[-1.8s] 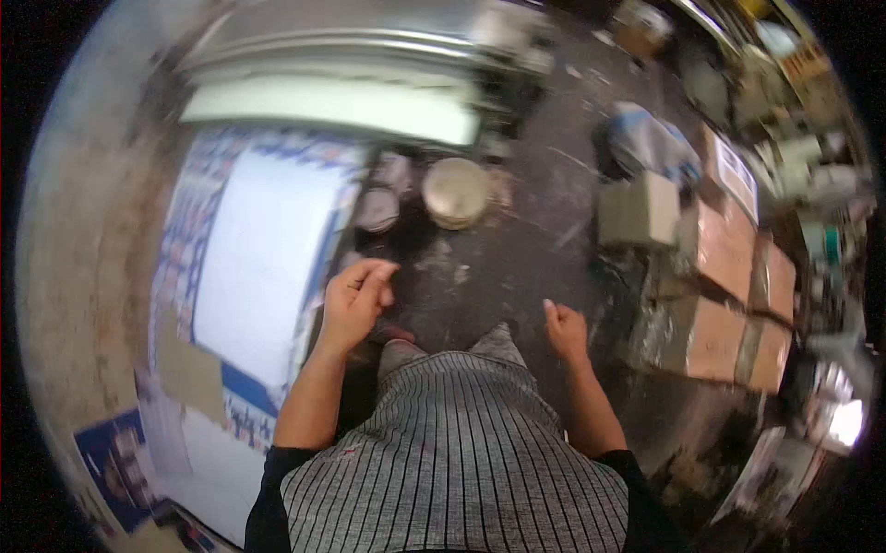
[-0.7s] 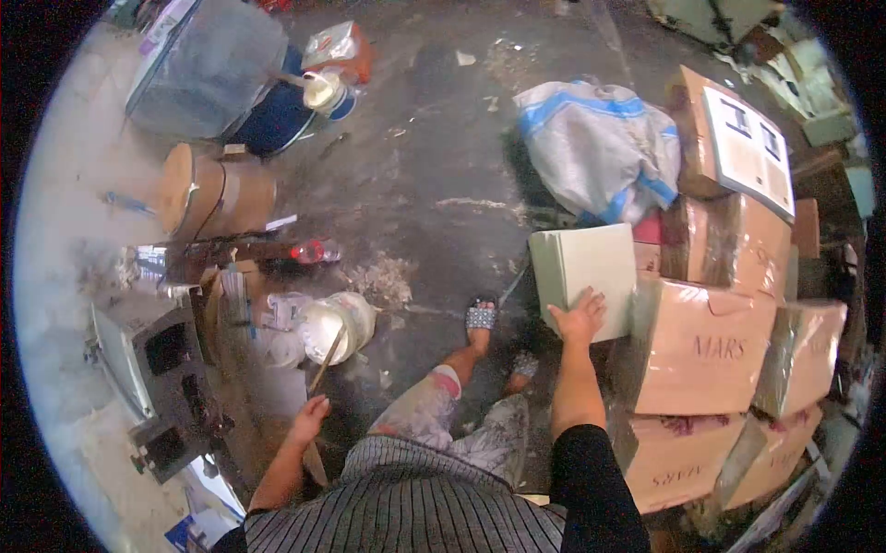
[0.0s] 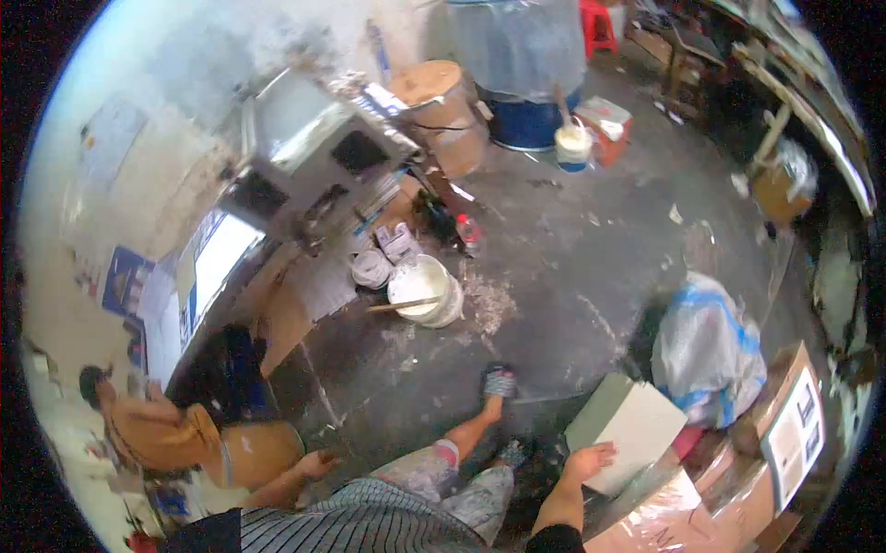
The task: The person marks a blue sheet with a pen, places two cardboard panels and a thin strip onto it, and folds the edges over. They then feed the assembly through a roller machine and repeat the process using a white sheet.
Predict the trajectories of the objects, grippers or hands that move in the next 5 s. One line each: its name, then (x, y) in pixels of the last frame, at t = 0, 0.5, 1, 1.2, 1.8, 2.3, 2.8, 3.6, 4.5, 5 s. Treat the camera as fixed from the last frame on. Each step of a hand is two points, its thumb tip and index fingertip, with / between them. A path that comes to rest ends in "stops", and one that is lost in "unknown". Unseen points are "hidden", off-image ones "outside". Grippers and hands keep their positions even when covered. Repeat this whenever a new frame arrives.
grey cardboard panel: (635, 437) (478, 403) (296, 330) (215, 282) (205, 264) stops
left hand: (340, 462)/(334, 456) (329, 487)/(335, 485) (228, 383)/(242, 382) (196, 332)/(205, 328) (194, 292)/(195, 295) (199, 295)/(201, 297) (199, 297)/(200, 296) (199, 299)/(199, 294) (195, 293)/(195, 267) (198, 303)/(196, 276)
right hand: (592, 450)/(614, 438) (579, 464)/(596, 459) (290, 343)/(302, 326) (219, 287)/(231, 273) (213, 265)/(215, 244) stops

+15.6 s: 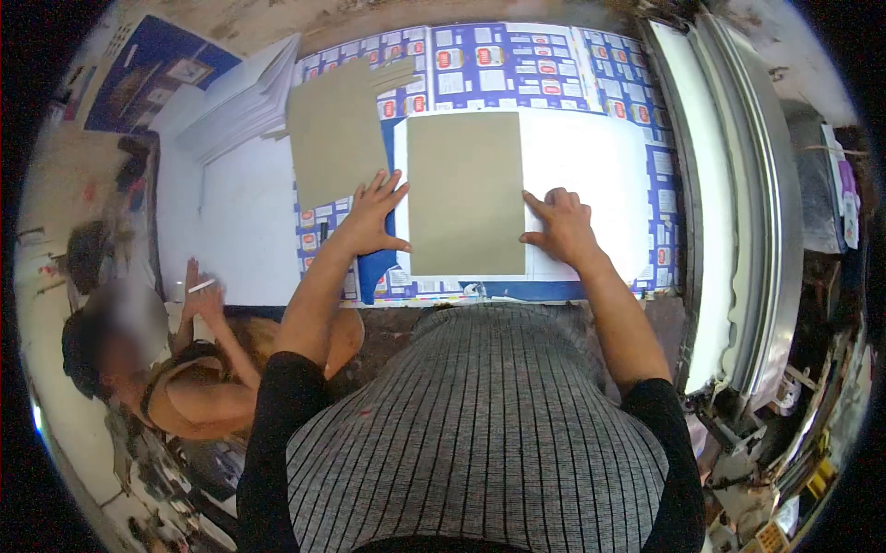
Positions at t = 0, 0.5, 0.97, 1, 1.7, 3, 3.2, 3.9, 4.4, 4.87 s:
right hand: (528, 238)/(527, 192) (524, 238)/(525, 191) (526, 238)/(528, 179) (527, 238)/(528, 175) (521, 230)/(493, 167) (458, 133)/(444, 112) (457, 133)/(444, 110) (455, 132)/(443, 113) (425, 121)/(413, 115) (500, 122)/(504, 101)

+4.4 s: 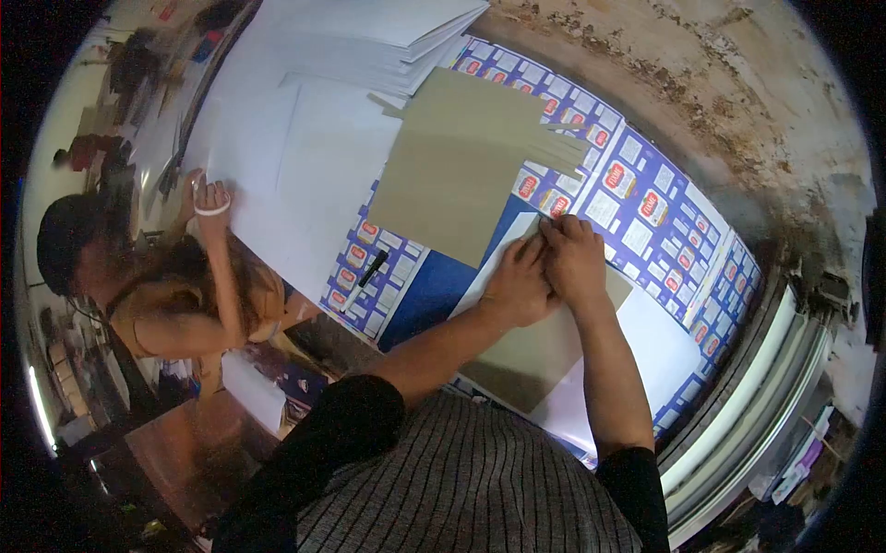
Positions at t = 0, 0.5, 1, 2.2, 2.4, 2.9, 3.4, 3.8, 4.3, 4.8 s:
grey cardboard panel: (541, 325) (540, 321) (531, 315) (535, 310) (536, 312) (538, 310) (542, 306) (470, 214) (444, 177) (444, 177)
blue printed sheet with white back: (634, 346) (634, 346) (634, 346) (634, 346) (634, 346) (634, 346) (634, 346) (584, 357) (576, 344) (621, 464)
left hand: (563, 292)/(558, 239) (563, 285)/(569, 241) (567, 287)/(575, 250) (437, 346)/(483, 297) (437, 343)/(483, 296) (496, 324)/(468, 285) (511, 326)/(471, 282) (421, 225)/(410, 201) (467, 292)/(469, 254) (540, 291)/(531, 228)
right hand: (555, 239)/(548, 220) (614, 289)/(632, 271) (544, 388)/(579, 353) (541, 387)/(578, 350) (542, 389)/(584, 353) (626, 393)/(657, 395) (624, 396)/(657, 399) (625, 405)/(658, 406) (648, 390)/(665, 395) (670, 541)/(678, 533)

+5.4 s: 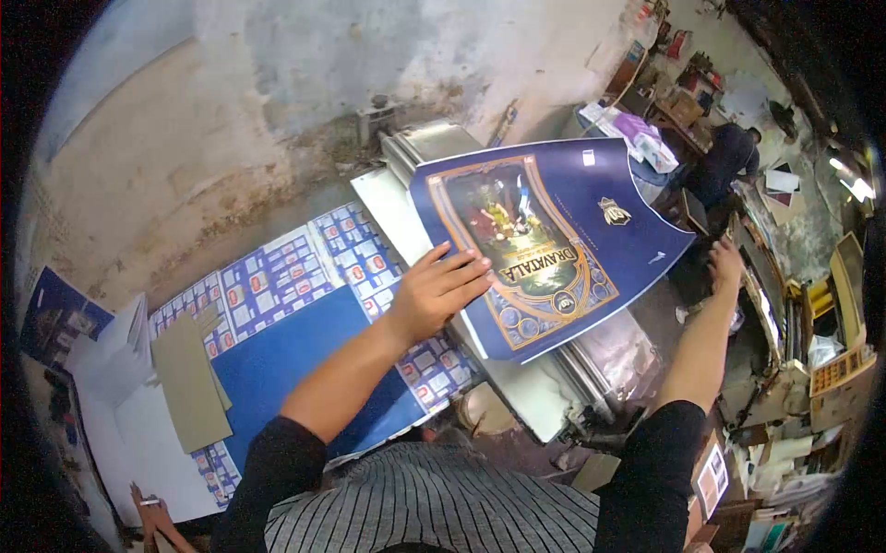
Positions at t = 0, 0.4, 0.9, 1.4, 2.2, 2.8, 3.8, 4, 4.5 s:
blue printed sheet with white back: (551, 242) (579, 220) (560, 204) (561, 200) (525, 223) (500, 196) (428, 235) (291, 289) (154, 390)
left hand: (469, 288)/(487, 276) (522, 263)/(539, 245) (485, 264)/(487, 241) (472, 249)/(473, 231) (292, 359)/(285, 348) (402, 291)/(398, 270) (463, 314)/(460, 296) (401, 351)/(389, 334) (151, 427)/(134, 413)
right hand: (712, 240)/(715, 233) (540, 244)/(541, 221) (541, 225)/(560, 200) (585, 263)/(564, 247) (558, 227)/(554, 212) (511, 231)/(515, 198) (514, 248)/(502, 221) (512, 328)/(506, 264) (482, 357)/(470, 344)

